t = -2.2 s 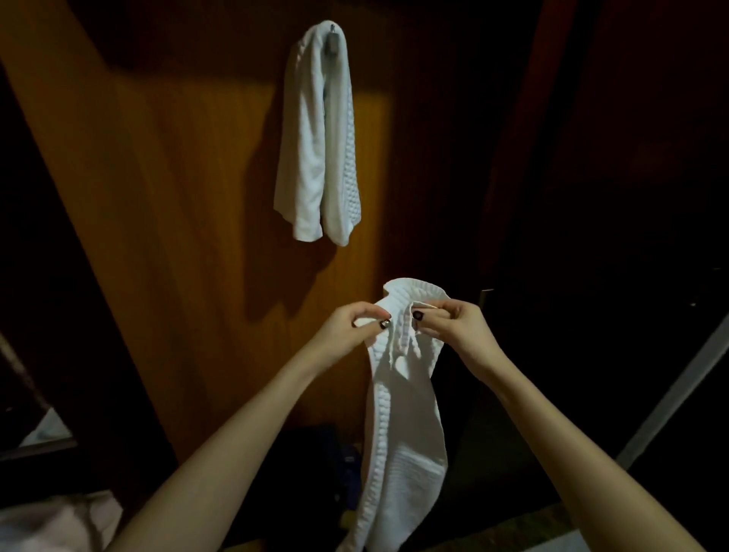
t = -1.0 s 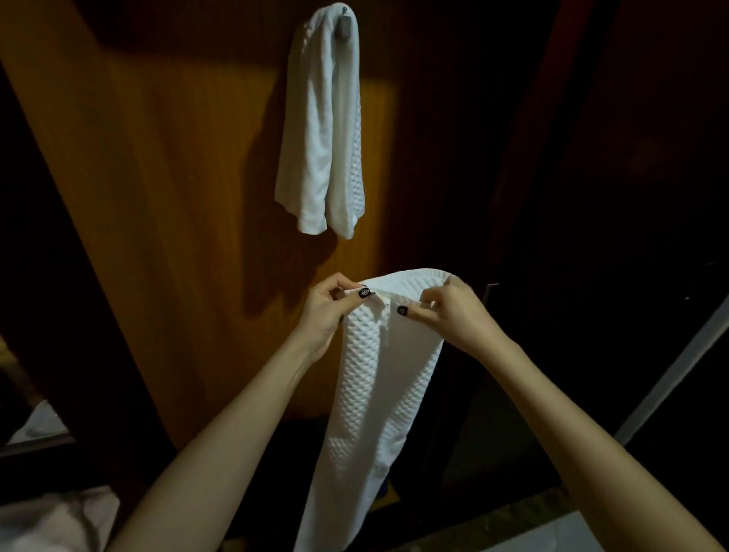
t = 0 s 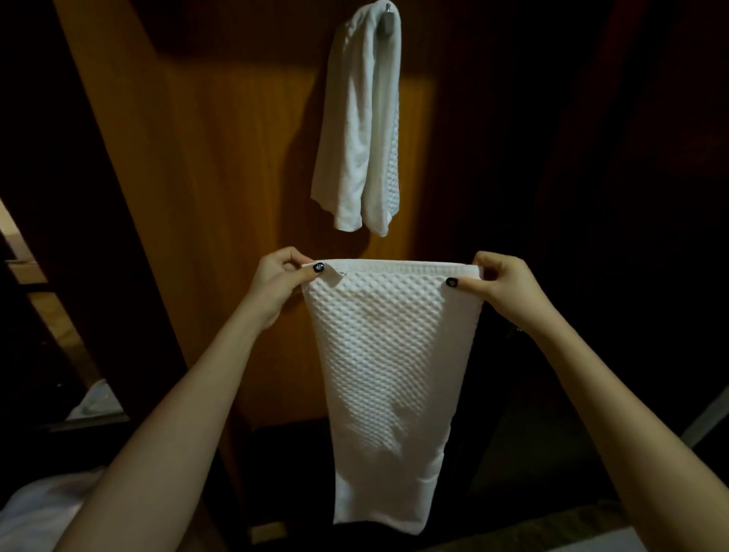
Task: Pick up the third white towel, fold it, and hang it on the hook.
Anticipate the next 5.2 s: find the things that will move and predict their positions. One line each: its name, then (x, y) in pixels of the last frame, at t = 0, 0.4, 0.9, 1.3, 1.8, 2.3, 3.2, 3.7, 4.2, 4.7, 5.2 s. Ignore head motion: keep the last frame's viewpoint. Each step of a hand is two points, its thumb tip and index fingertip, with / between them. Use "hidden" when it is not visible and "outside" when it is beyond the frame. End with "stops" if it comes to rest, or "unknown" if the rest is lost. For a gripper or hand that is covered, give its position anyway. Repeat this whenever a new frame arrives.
white textured towel with embossed hearts: (387, 387) (415, 403) (406, 422) (399, 416) (405, 410) (395, 406) (369, 364) (414, 361) (423, 350) (440, 361) (415, 376)
left hand: (318, 270)/(312, 268) (348, 290)/(354, 280) (382, 300)/(378, 301) (404, 293)/(400, 291) (395, 278)/(408, 275) (400, 289)/(401, 259) (350, 238)/(359, 230) (403, 269)/(407, 254) (415, 206)/(420, 180) (394, 252)/(404, 247) (390, 301)/(395, 315)
right hand: (447, 279)/(480, 289) (486, 274)/(496, 279) (480, 311)/(470, 293) (431, 307)/(433, 311) (409, 288)/(420, 288) (403, 278)/(417, 278) (411, 240)/(425, 237) (448, 200)/(460, 173) (445, 296)/(454, 255) (474, 249)/(485, 212) (458, 266)/(459, 233)

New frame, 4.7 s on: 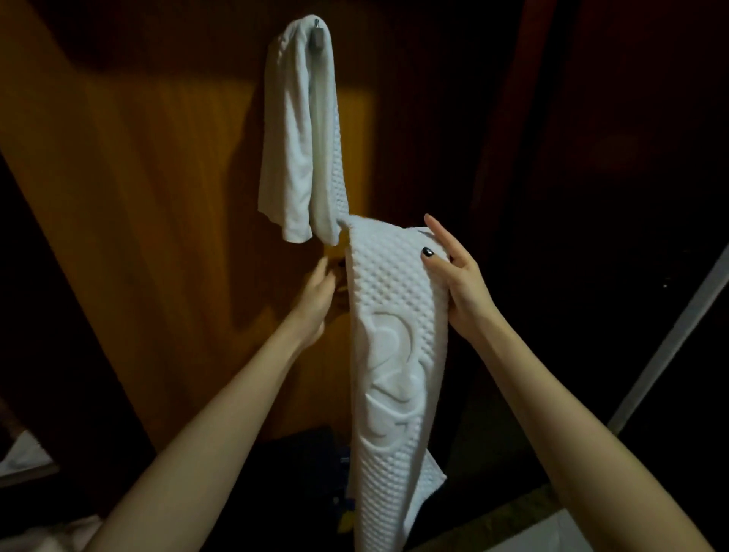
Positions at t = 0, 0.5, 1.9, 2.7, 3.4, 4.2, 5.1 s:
white textured towel with embossed hearts: (394, 364) (370, 382) (386, 364) (411, 378) (400, 357) (369, 358) (365, 385)
left hand: (342, 261)/(353, 255) (340, 310)/(346, 324) (365, 279)/(359, 280) (369, 287)/(374, 298) (366, 320)/(356, 345) (346, 331)/(359, 332) (377, 326)/(377, 305)
right hand: (416, 252)/(422, 217) (403, 270)/(401, 238) (421, 228)/(438, 198) (441, 270)/(441, 248) (442, 249)/(439, 227) (438, 260)/(439, 243) (402, 336)/(416, 301)

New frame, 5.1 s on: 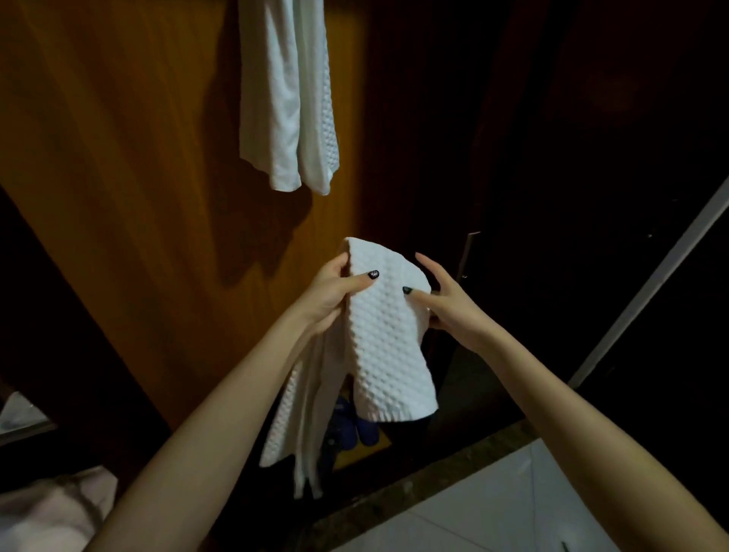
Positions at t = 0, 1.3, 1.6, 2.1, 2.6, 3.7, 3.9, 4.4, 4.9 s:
white textured towel with embossed hearts: (364, 336) (343, 278) (348, 263) (352, 264) (358, 263) (348, 251) (353, 252) (361, 248) (357, 263)
left hand: (376, 277)/(375, 256) (329, 220)/(319, 216) (322, 213)/(325, 208) (338, 224)/(345, 211) (340, 240)/(351, 229) (333, 244)/(330, 232) (339, 243)/(336, 230) (339, 233)/(335, 219) (333, 231)/(333, 216)
right hand: (402, 286)/(415, 251) (451, 251)/(438, 224) (422, 285)/(446, 232) (459, 239)/(450, 230) (464, 199)/(468, 201) (470, 232)/(466, 213) (461, 239)/(456, 226) (490, 247)/(488, 236) (480, 247)/(473, 235)

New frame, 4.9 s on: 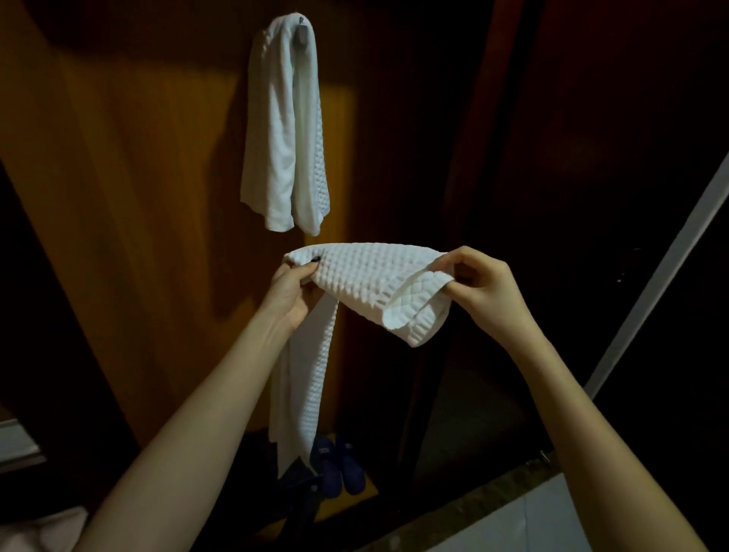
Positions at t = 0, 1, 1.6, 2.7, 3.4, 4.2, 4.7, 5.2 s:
white textured towel with embossed hearts: (336, 294) (328, 330) (344, 367) (371, 361) (392, 388) (373, 389) (376, 400) (412, 387)
left hand: (318, 266)/(317, 253) (314, 304)/(316, 291) (324, 328)/(314, 340) (391, 269)/(388, 240) (382, 288)/(364, 266) (362, 285)/(345, 280) (361, 330)/(344, 318) (363, 367)/(341, 349)
right hand: (440, 281)/(430, 269) (407, 296)/(418, 287) (382, 290)/(388, 283) (427, 262)/(428, 265) (417, 277)/(421, 282) (428, 281)/(429, 282) (410, 266)/(406, 252) (447, 252)/(431, 252)

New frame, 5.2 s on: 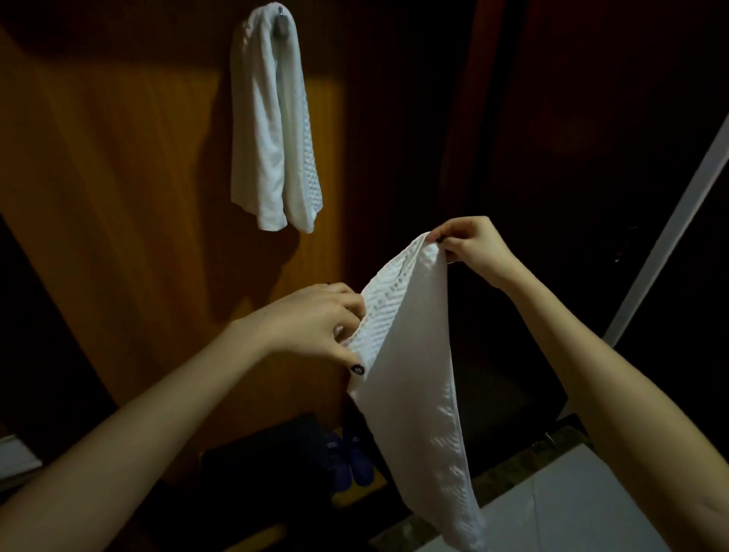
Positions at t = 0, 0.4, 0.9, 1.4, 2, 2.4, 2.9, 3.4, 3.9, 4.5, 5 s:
white textured towel with embossed hearts: (416, 381) (386, 378) (393, 380) (396, 389) (380, 397) (372, 396) (390, 388) (383, 386) (381, 378) (356, 343) (365, 322)
left hand: (365, 365)/(341, 348) (352, 292)/(337, 294) (386, 328)/(394, 324) (399, 303)/(397, 291) (404, 263)/(391, 247) (403, 257)/(387, 244) (368, 302)/(343, 287) (367, 282)/(378, 259) (369, 234)/(354, 202) (341, 165)/(327, 127) (384, 207)/(347, 168)
right hand: (444, 243)/(428, 243) (456, 258)/(437, 258) (422, 257)/(404, 251) (432, 258)/(416, 254) (411, 277)/(391, 268) (399, 280)/(399, 278) (413, 262)/(411, 260) (419, 228)/(415, 229) (423, 208)/(420, 205) (383, 249)/(398, 217) (392, 239)/(379, 212)

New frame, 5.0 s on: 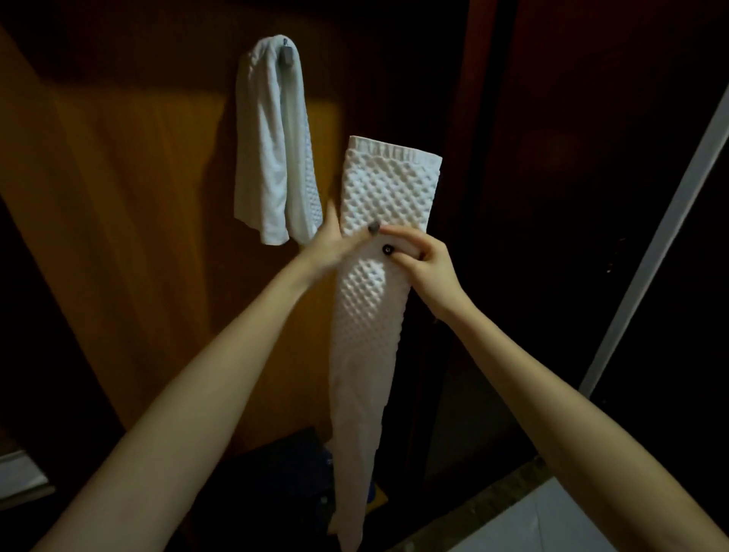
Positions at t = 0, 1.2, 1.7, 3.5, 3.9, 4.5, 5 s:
white textured towel with embossed hearts: (367, 330) (432, 337) (464, 298) hidden hidden (480, 259) (452, 252)
left hand: (384, 221)/(347, 185) (373, 407)/(372, 384) (361, 369)/(348, 362) unknown
right hand: (391, 251)/(378, 226) (540, 254)/(538, 228) (588, 219)/(593, 193) unknown

